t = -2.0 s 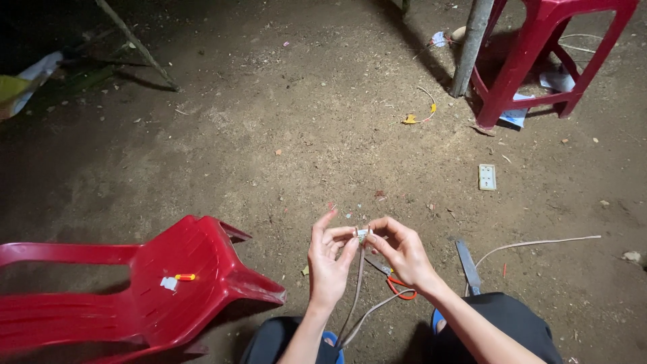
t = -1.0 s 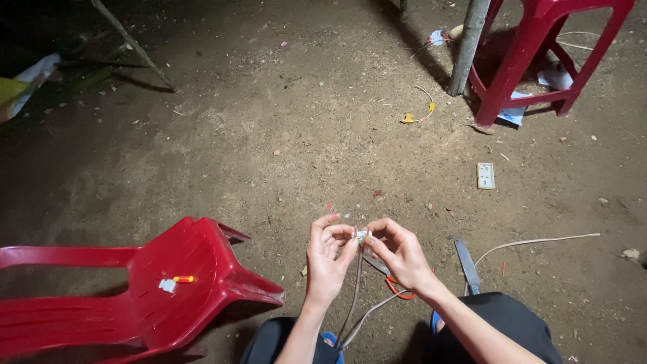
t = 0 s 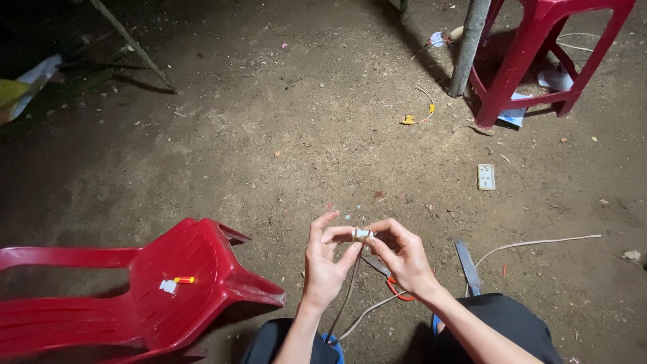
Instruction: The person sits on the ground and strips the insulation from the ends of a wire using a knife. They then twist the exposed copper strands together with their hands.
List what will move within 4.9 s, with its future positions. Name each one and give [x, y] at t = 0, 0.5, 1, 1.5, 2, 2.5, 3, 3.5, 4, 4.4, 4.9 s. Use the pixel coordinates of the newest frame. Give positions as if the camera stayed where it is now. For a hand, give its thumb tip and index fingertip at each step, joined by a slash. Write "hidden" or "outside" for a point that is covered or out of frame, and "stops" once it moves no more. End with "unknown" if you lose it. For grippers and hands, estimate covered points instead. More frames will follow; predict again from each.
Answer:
white plug casing half: [362, 234] [361, 232] [361, 231] [360, 232] [359, 234] [362, 233] [358, 233] [355, 232] [359, 231] [356, 228] [348, 222]
left hand: [358, 249]/[337, 212] [362, 239]/[338, 213] [364, 240]/[340, 213] [363, 241]/[344, 219] [364, 244]/[343, 220] [354, 236]/[345, 221] [360, 243]/[344, 220] [359, 243]/[342, 216] [355, 235]/[347, 217] [354, 232]/[349, 222] [348, 228]/[338, 212]
right hand: [369, 244]/[366, 234] [367, 241]/[366, 235] [365, 237]/[365, 233] [362, 234]/[364, 230] [363, 234]/[364, 229] [367, 231]/[367, 228] [363, 235]/[363, 230] [362, 243]/[360, 229] [364, 234]/[364, 230] [362, 230]/[362, 225] [349, 254]/[350, 257]

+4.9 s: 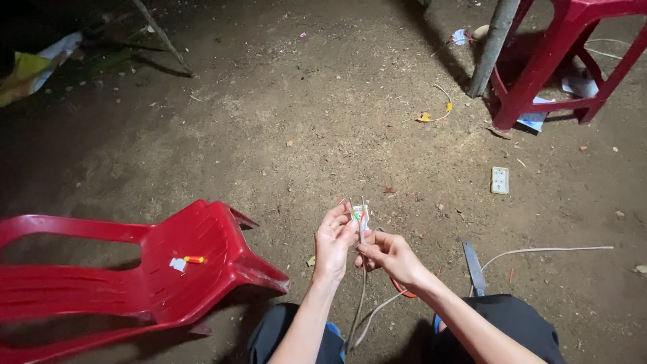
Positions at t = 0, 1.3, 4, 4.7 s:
grey two-core wire with metal prongs: [364, 255] [397, 233] [340, 232] [341, 243]
white plug casing half: [360, 214] [207, 253] hidden [210, 257]
knife with blue handle: [477, 279] hidden [518, 216] [376, 250]
left hand: [359, 220]/[349, 205] [200, 260]/[198, 255] [347, 223]/[356, 227] [342, 219]/[351, 208]
right hand: [359, 246]/[359, 250] [402, 216]/[397, 221] [507, 224]/[500, 228] [376, 269]/[356, 238]

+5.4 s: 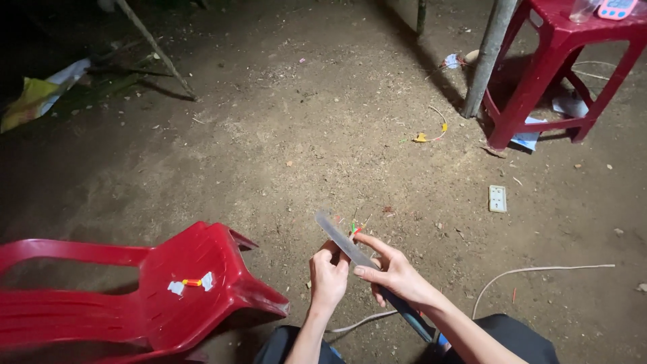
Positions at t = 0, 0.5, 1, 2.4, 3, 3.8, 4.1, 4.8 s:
grey two-core wire with metal prongs: [346, 258] [343, 259] [321, 238] [341, 237] [344, 238] stops
knife with blue handle: [375, 275] [374, 275] [375, 276] [384, 272] stops
left hand: [345, 253]/[347, 248] [346, 250]/[345, 248] [321, 235]/[329, 228] [345, 240]/[347, 235] [346, 242]/[349, 236] stops
right hand: [360, 274]/[354, 236] [359, 270]/[352, 237] [366, 262]/[344, 248] [372, 239]/[358, 267] [376, 234]/[357, 245] [376, 236]/[385, 264] [377, 235]/[350, 239] [375, 237]/[379, 264]

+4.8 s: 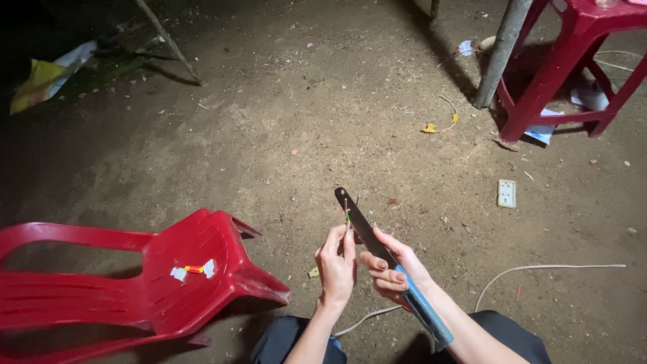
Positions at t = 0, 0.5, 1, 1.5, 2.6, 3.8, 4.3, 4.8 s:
knife with blue handle: [390, 264] [390, 265] [393, 264] [392, 262] [393, 263] [389, 262] [386, 255] [369, 268]
left hand: [352, 235]/[354, 228] [352, 236]/[355, 226] [353, 237]/[354, 227] [355, 238]/[357, 227] [353, 236]/[357, 228] [352, 235]/[356, 230] [339, 230]/[341, 225] [357, 243]/[350, 230]
right hand: [378, 230]/[381, 258] [378, 230]/[391, 261] [381, 229]/[394, 260] [381, 231]/[394, 260] [384, 231]/[395, 261] [378, 231]/[361, 236] [377, 234]/[371, 216] [348, 267]/[343, 246]

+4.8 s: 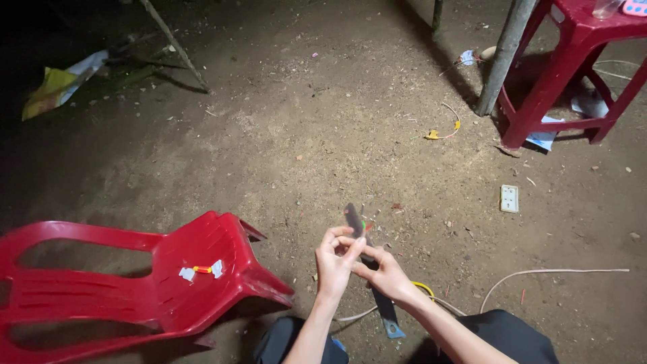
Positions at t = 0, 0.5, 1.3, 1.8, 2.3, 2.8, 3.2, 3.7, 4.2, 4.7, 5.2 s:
grey two-core wire with metal prongs: [360, 241] [361, 258] [396, 239] [395, 239] [387, 238] [385, 247] [377, 231] [376, 241] [372, 249] stops
left hand: [361, 245]/[354, 232] [351, 238]/[360, 246] unknown
right hand: [352, 269]/[347, 248] [357, 262]/[351, 266] [392, 238]/[380, 243] [390, 239]/[380, 244] [381, 244]/[366, 244] [383, 253]/[365, 252] [386, 224]/[382, 225] [382, 223]/[380, 222] [381, 223]/[379, 225] [379, 218]/[374, 235] [380, 218]/[374, 232]

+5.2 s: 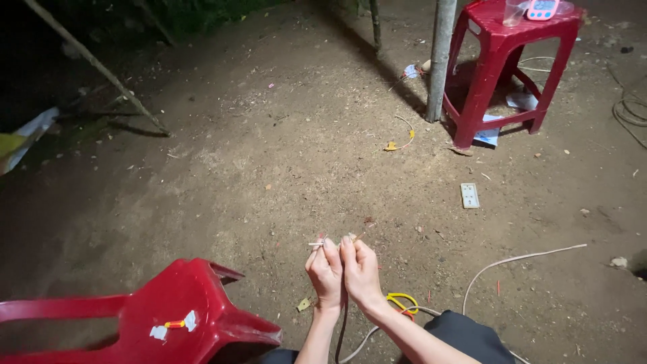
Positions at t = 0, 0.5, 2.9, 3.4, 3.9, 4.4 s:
grey two-core wire with metal prongs: [344, 278] [346, 276] [402, 245] [386, 245] [358, 256] [341, 257]
knife with blue handle: hidden hidden hidden hidden [243, 308] [383, 230]
right hand: [345, 245]/[342, 259] [349, 242]/[344, 258] [409, 216]/[408, 215] [391, 220]/[389, 222] [375, 233]/[375, 225] [363, 243]/[345, 238]

